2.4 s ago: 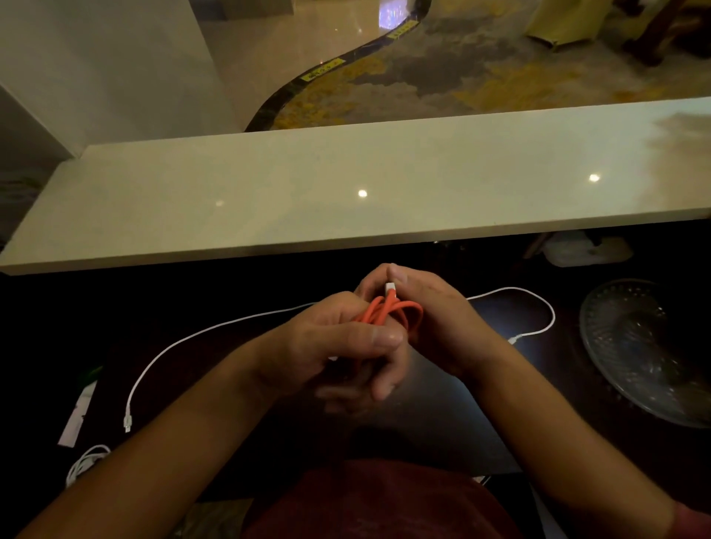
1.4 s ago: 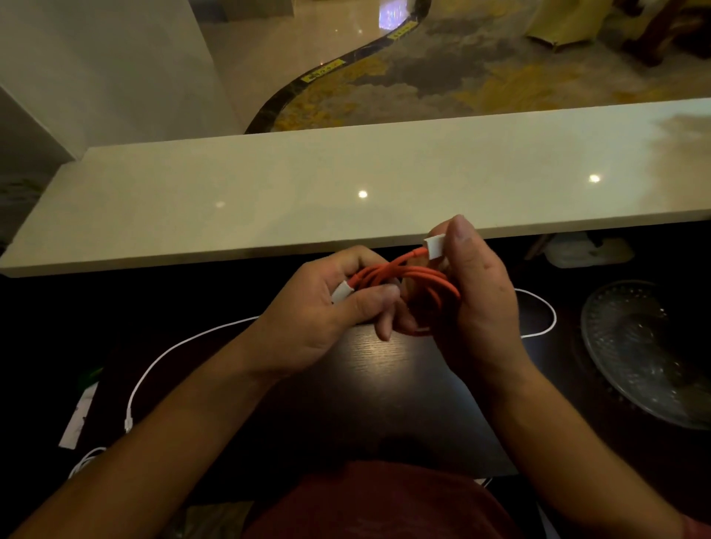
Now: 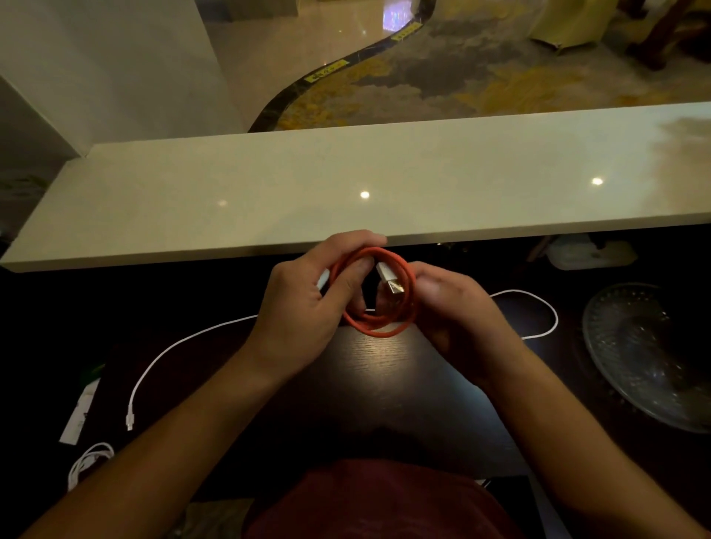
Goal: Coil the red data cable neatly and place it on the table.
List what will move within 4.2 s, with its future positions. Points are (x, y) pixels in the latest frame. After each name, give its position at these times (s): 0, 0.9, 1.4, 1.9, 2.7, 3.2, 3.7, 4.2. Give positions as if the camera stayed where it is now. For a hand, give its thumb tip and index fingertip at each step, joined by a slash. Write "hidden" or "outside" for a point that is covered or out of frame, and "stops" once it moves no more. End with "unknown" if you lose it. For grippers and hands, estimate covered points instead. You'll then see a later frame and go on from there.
red data cable: (373, 291) (380, 336) (377, 324) (368, 315) (353, 311) (339, 264) (354, 269) (334, 270)
left hand: (366, 260)/(381, 237) (394, 313)/(401, 257) (377, 299)/(384, 290) (369, 292)/(378, 258) (354, 281)/(366, 258) (327, 252)/(323, 228) (341, 261)/(327, 235) (318, 254)/(296, 223)
right hand: (408, 283)/(379, 289) (383, 291)/(386, 288) (410, 281)/(405, 278) (408, 266)/(382, 280) (397, 292)/(372, 274) (343, 345)/(332, 329) (344, 311)/(331, 323) (359, 322)/(361, 350)

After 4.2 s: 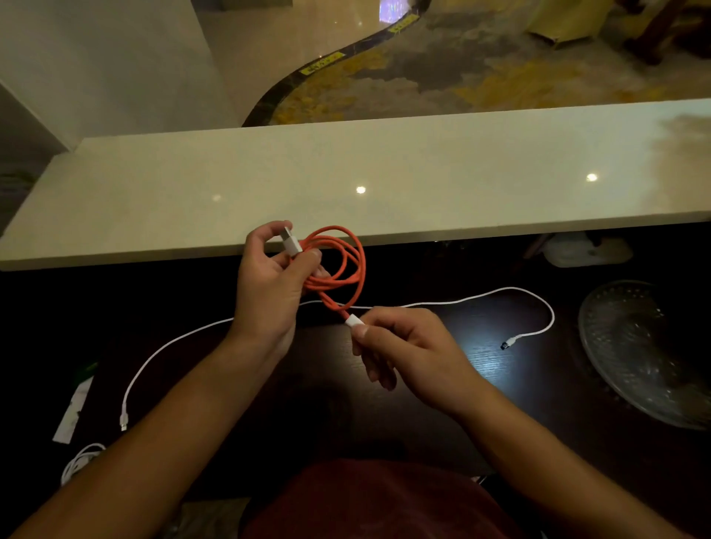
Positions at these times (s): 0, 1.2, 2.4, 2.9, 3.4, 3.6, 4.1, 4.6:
red data cable: (332, 270) (342, 269) (349, 305) (338, 303) (337, 308) (345, 326) (329, 317) (338, 312)
left hand: (316, 253)/(293, 221) (328, 260)/(332, 226) (352, 286)/(356, 244) (346, 274)/(347, 274) (331, 275)/(317, 268) (347, 289)/(332, 286) (330, 272)/(321, 280) (324, 266)/(327, 279)
right hand: (358, 323)/(360, 352) (372, 293)/(357, 300) (380, 285)/(373, 306) (376, 313)/(376, 307) (372, 318)/(404, 310) (386, 308)/(416, 300) (347, 313)/(349, 300) (330, 322)/(344, 317)

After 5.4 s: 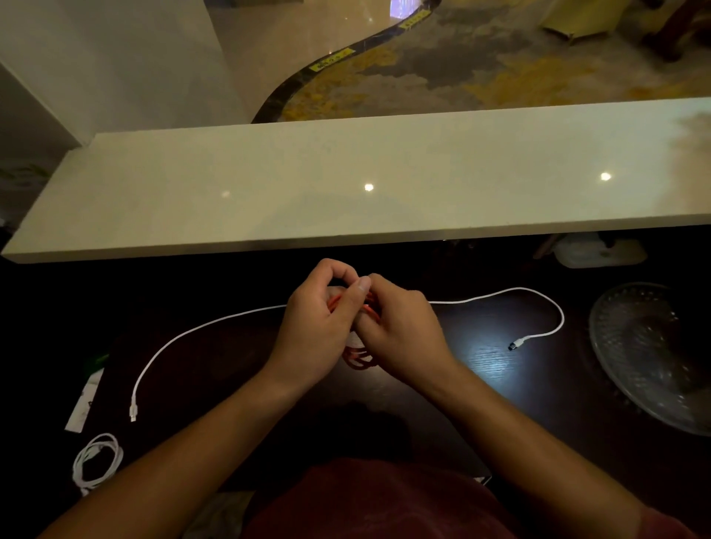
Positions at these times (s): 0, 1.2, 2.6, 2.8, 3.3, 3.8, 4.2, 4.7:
red data cable: (358, 330) (353, 312) (366, 326) (367, 320) (343, 313) (359, 299) (356, 302) (359, 319)
left hand: (365, 280)/(360, 288) (326, 259)/(325, 285) (348, 283)/(364, 291) (351, 276)/(376, 289) (332, 269)/(357, 286) (346, 307)/(354, 300) (342, 309)/(337, 278) (337, 314)/(354, 293)
right hand: (352, 303)/(355, 301) (414, 292)/(431, 318) (396, 290)/(415, 315) (383, 295)/(386, 307) (373, 311)/(366, 316) (387, 301)/(375, 304) (378, 306)/(374, 320) (397, 286)/(371, 303)

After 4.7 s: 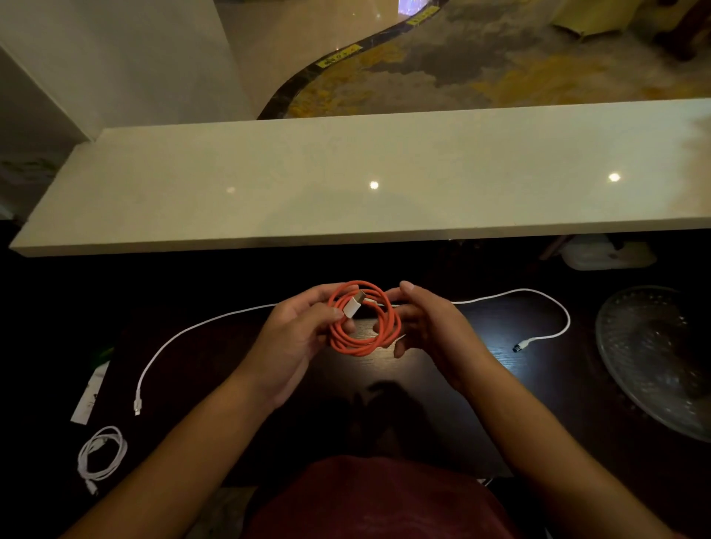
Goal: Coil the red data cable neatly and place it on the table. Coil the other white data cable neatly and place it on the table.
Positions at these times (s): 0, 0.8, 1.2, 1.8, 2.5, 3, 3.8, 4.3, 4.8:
red data cable: (363, 318) (269, 338) (107, 366) (72, 427) (119, 445) (118, 453) (118, 453) hidden hidden
white data cable: (394, 304) (394, 304) (394, 304) (394, 304) (394, 304) (394, 304) (341, 317) (366, 383) (432, 320)
left hand: (342, 313)/(359, 292) (228, 337)/(240, 314) (42, 372)/(52, 347) (16, 434)/(31, 415) (76, 447)/(85, 433) (77, 397)/(82, 383) (172, 347)/(173, 339) (273, 259)/(284, 252) (246, 184)/(273, 221)
right hand: (402, 286)/(375, 303) (287, 345)/(285, 319) (108, 378)/(111, 346) (62, 430)/(73, 413) (115, 441)/(120, 428) (163, 371)/(181, 353) (340, 324)/(343, 316) (293, 305)/(286, 255) (311, 174)/(276, 213)

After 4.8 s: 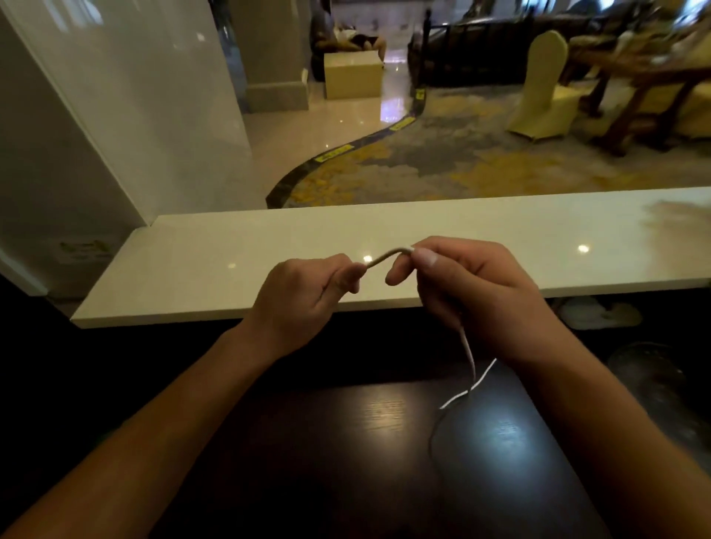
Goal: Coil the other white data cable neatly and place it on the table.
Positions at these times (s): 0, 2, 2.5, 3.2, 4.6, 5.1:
white data cable: (471, 372) (333, 340) (343, 358) (349, 281) (314, 240) (310, 241)
left hand: (358, 260)/(355, 287) (353, 286)/(367, 242) (330, 291)/(350, 241) (343, 308)/(332, 316) (315, 226)/(307, 280) (328, 231)/(352, 241)
right hand: (418, 252)/(391, 279) (330, 285)/(328, 301) (337, 278)/(337, 322) (365, 283)/(343, 290) (340, 299)/(340, 321) (338, 329)/(323, 329)

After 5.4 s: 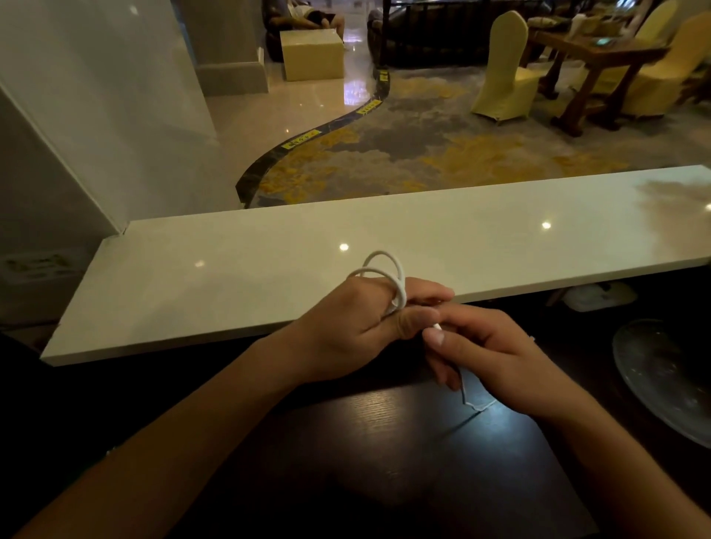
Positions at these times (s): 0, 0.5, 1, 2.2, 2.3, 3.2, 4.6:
white data cable: (389, 283) (374, 293) (399, 341) (416, 348) (393, 332) (359, 274) (403, 331)
left hand: (429, 304)/(439, 307) (422, 372)/(380, 336) (435, 377)/(369, 368) (452, 396)/(400, 401) (434, 366)/(391, 380) (405, 271)/(410, 303) (447, 363)/(393, 366)
right hand: (429, 327)/(410, 336) (421, 363)/(417, 367) (449, 359)/(434, 344) (402, 320)/(400, 343) (397, 319)/(398, 350) (391, 358)/(373, 382) (439, 332)/(443, 361)

